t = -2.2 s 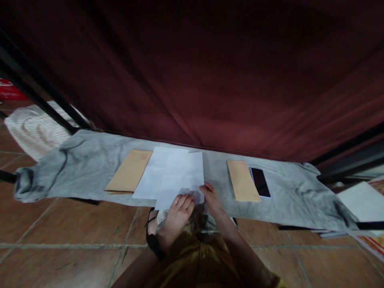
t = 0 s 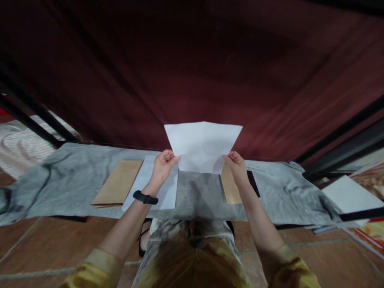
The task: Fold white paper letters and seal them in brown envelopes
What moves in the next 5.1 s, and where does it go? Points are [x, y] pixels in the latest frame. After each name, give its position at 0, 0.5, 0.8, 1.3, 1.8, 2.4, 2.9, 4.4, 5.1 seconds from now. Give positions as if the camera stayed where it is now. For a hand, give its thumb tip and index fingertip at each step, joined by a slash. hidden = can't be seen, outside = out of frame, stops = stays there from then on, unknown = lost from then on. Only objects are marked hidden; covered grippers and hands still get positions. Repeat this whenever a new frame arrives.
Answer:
white sheet of paper: [202, 150] [195, 188] [196, 192] [196, 193] [197, 184] [197, 181] stops
left hand: [181, 159]/[176, 158] [177, 192]/[186, 186] [174, 202]/[188, 193] [174, 219]/[190, 209] [184, 193]/[182, 197] [182, 183]/[179, 184] [182, 177]/[178, 180] [180, 176]/[177, 176] [181, 175]/[178, 176]
right hand: [223, 157]/[224, 157] [212, 204]/[208, 192] [216, 217]/[208, 201] [216, 217]/[206, 209] [211, 195]/[212, 195] [213, 185]/[214, 186] [213, 180]/[215, 182] [213, 174]/[216, 177] [213, 174]/[217, 174]

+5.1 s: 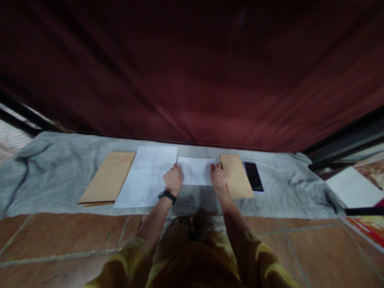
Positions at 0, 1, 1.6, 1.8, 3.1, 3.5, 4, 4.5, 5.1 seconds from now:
left hand: [179, 168]/[175, 169] [194, 174]/[193, 165] [191, 180]/[187, 170] [189, 180]/[185, 170] [194, 187]/[195, 175] [194, 187]/[195, 175] [195, 182]/[195, 171] [198, 173]/[196, 163] [196, 178]/[195, 168]
right hand: [213, 167]/[218, 167] [196, 179]/[196, 169] [196, 178]/[196, 168] [195, 178]/[196, 168] [207, 181]/[209, 170] [197, 176]/[197, 168] [202, 176]/[204, 167] stops

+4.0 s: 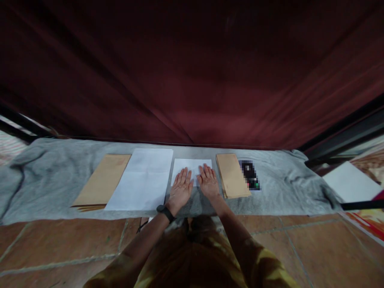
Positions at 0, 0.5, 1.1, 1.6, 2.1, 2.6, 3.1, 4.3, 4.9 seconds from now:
left hand: [192, 183]/[191, 172] [194, 174]/[193, 164] [192, 179]/[192, 169] [193, 181]/[191, 171] [190, 181]/[190, 171] [188, 182]/[184, 172] [188, 183]/[184, 171] [188, 187]/[184, 176] [185, 189]/[185, 177]
right hand: [199, 177]/[200, 167] [198, 177]/[200, 167] [199, 177]/[200, 167] [199, 176]/[200, 167] [193, 175]/[194, 167] [194, 175]/[196, 166] [197, 176]/[199, 166] [200, 165]/[199, 159] [207, 167]/[206, 167]

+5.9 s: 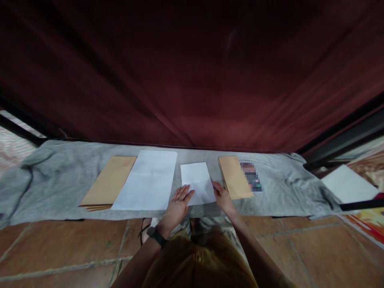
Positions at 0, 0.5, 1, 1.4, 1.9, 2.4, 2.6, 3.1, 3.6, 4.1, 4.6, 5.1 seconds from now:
left hand: [184, 206]/[194, 192] [187, 205]/[193, 198] [185, 193]/[185, 196] [184, 184]/[183, 187] [184, 178]/[182, 179] [184, 176]/[181, 177] [184, 175]/[181, 177] [184, 175]/[181, 176] [184, 175]/[181, 174] [195, 184]/[195, 177] [202, 195]/[200, 181] [196, 194]/[194, 180]

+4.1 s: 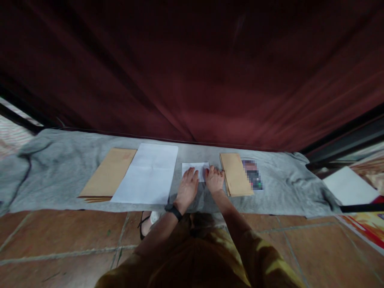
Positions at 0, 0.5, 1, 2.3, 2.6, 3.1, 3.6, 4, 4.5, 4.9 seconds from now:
left hand: [195, 180]/[196, 173] [202, 191]/[200, 177] [196, 189]/[194, 176] [193, 175]/[186, 165] [196, 175]/[187, 165] [191, 176]/[186, 166] [194, 175]/[186, 166] [193, 182]/[187, 172] [196, 183]/[197, 174] [192, 178]/[195, 174]
right hand: [208, 171]/[210, 170] [206, 169]/[209, 166] [196, 175]/[196, 166] [199, 175]/[201, 165] [202, 175]/[207, 166] [196, 174]/[197, 166] [200, 175]/[204, 166] [200, 175]/[204, 166] [203, 174]/[204, 166] [213, 176]/[213, 169]

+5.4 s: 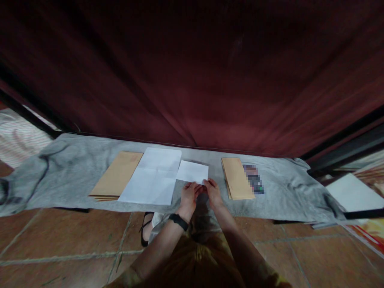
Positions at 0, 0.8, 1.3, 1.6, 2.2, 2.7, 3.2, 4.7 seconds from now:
white sheet of paper: [193, 172] [197, 180] stops
left hand: [198, 183]/[201, 186] [205, 198]/[203, 185] [195, 197]/[194, 184] [193, 192]/[191, 180] [197, 183]/[192, 173] [198, 185]/[191, 173] [198, 184]/[190, 173] [192, 177]/[194, 171]
right hand: [205, 180]/[201, 181] [212, 183]/[213, 178] [198, 185]/[199, 176] [201, 186]/[203, 175] [202, 185]/[203, 175] [204, 186]/[208, 176] [208, 187]/[211, 178] [209, 188]/[211, 179]

